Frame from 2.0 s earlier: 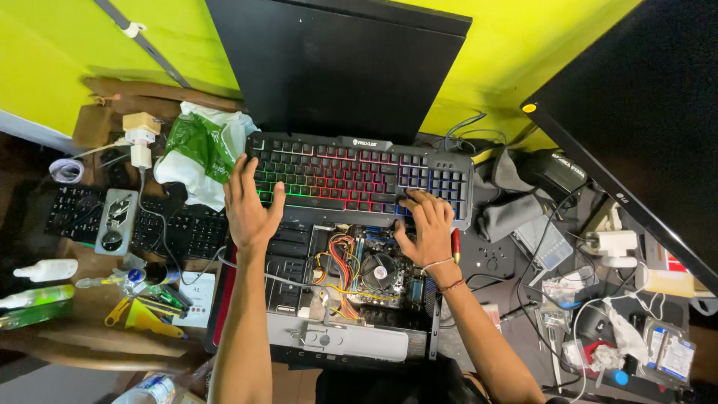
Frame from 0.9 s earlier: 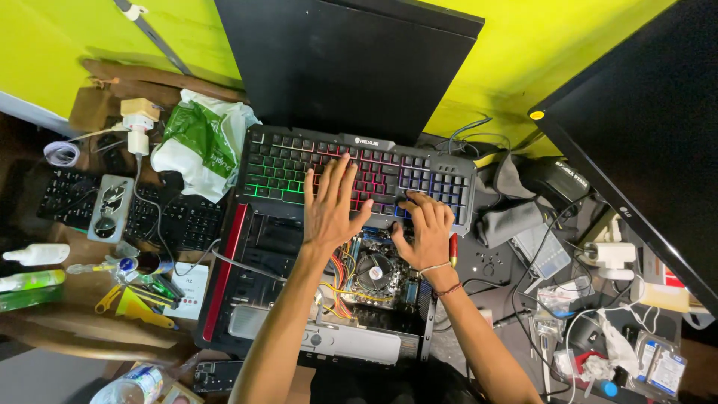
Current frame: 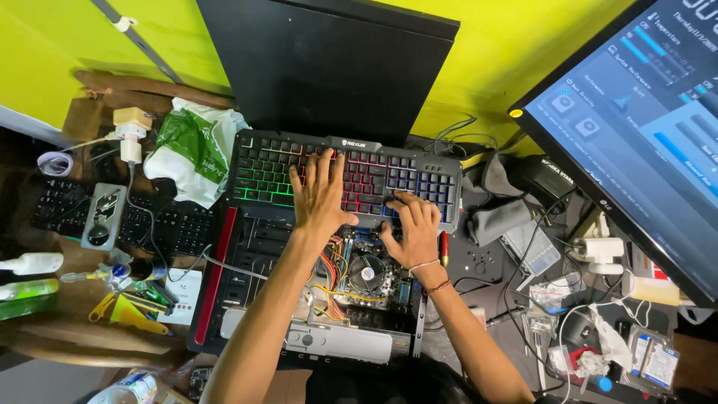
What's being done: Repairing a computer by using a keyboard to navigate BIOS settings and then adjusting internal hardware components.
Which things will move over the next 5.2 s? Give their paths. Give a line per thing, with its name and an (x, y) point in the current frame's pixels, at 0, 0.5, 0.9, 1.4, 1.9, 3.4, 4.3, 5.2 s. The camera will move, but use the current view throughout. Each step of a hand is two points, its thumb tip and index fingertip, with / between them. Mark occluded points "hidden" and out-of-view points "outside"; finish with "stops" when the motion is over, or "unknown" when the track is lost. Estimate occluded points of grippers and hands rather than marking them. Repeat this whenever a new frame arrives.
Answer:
right hand: (385, 223)/(388, 206) (385, 223)/(390, 206) (386, 222)/(391, 205) (395, 218)/(399, 200) (397, 219)/(399, 200) (383, 220)/(382, 193) (382, 221)/(378, 194) (382, 221)/(386, 197)

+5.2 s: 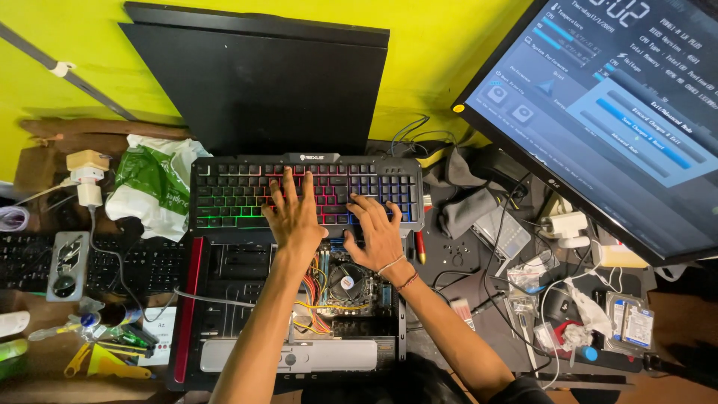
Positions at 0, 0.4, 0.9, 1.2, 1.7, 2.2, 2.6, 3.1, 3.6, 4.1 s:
right hand: (347, 230)/(346, 206) (362, 227)/(356, 212) (347, 217)/(348, 195) (343, 223)/(346, 197) stops

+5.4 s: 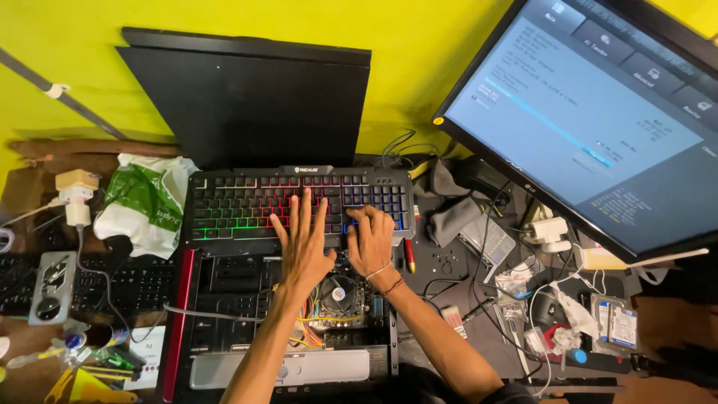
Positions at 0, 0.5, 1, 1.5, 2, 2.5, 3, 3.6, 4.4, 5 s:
left hand: (328, 252)/(324, 201) (331, 243)/(333, 181) (327, 242)/(325, 183) (329, 245)/(332, 190) stops

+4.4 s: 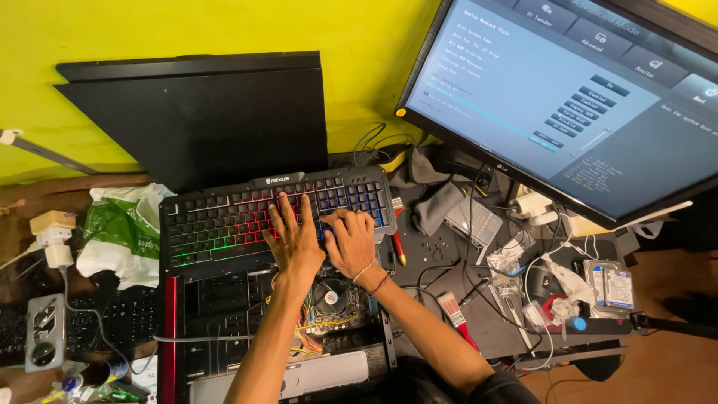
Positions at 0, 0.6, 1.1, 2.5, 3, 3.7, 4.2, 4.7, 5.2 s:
left hand: (309, 253)/(304, 199) (309, 250)/(303, 202) (311, 251)/(302, 204) (314, 249)/(302, 204) (313, 250)/(298, 204) (265, 269)/(211, 209) (266, 268)/(231, 204) (307, 256)/(302, 195) (300, 252)/(302, 194)
right hand: (325, 228)/(328, 225) (320, 234)/(320, 219) (315, 239)/(310, 212) stops

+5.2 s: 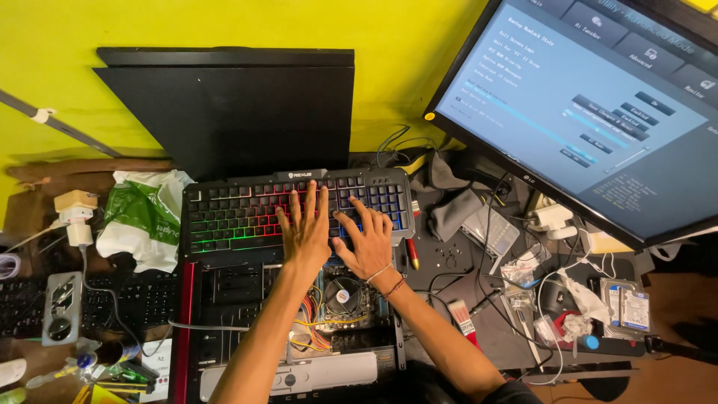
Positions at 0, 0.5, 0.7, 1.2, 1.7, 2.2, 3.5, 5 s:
left hand: (318, 249)/(324, 190) (313, 246)/(323, 192) (313, 247)/(321, 195) (324, 253)/(313, 204) (261, 299)/(259, 298) (209, 361)/(209, 354) (236, 367)/(219, 361) (292, 360)/(279, 355)
right hand: (333, 238)/(334, 213) (332, 239)/(334, 215) (332, 240)/(333, 212) (329, 243)/(329, 214) (305, 279)/(300, 249) (312, 298)/(320, 296) (359, 309)/(358, 311) (373, 283)/(367, 294)

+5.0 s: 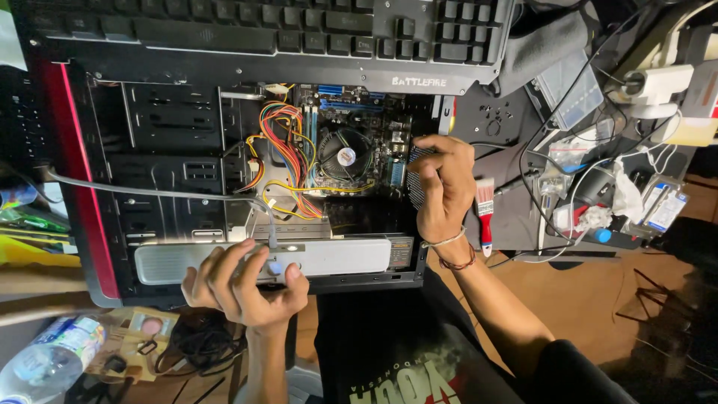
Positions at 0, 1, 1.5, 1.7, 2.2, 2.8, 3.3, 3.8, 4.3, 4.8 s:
left hand: (286, 267)/(263, 254) (299, 238)/(282, 231) (334, 80)/(312, 17) (339, 51)/outside (342, 16)/outside (341, 22)/outside (282, 7)/outside outside (252, 9)/outside outside
right hand: (435, 168)/(409, 177) (396, 168)/(392, 192) (399, 150)/(400, 174) (400, 147)/(394, 166) (402, 136)/(399, 162) (403, 137)/(396, 161) (407, 136)/(399, 157) (401, 135)/(394, 156) (396, 133)/(389, 161) (392, 140)/(386, 161)

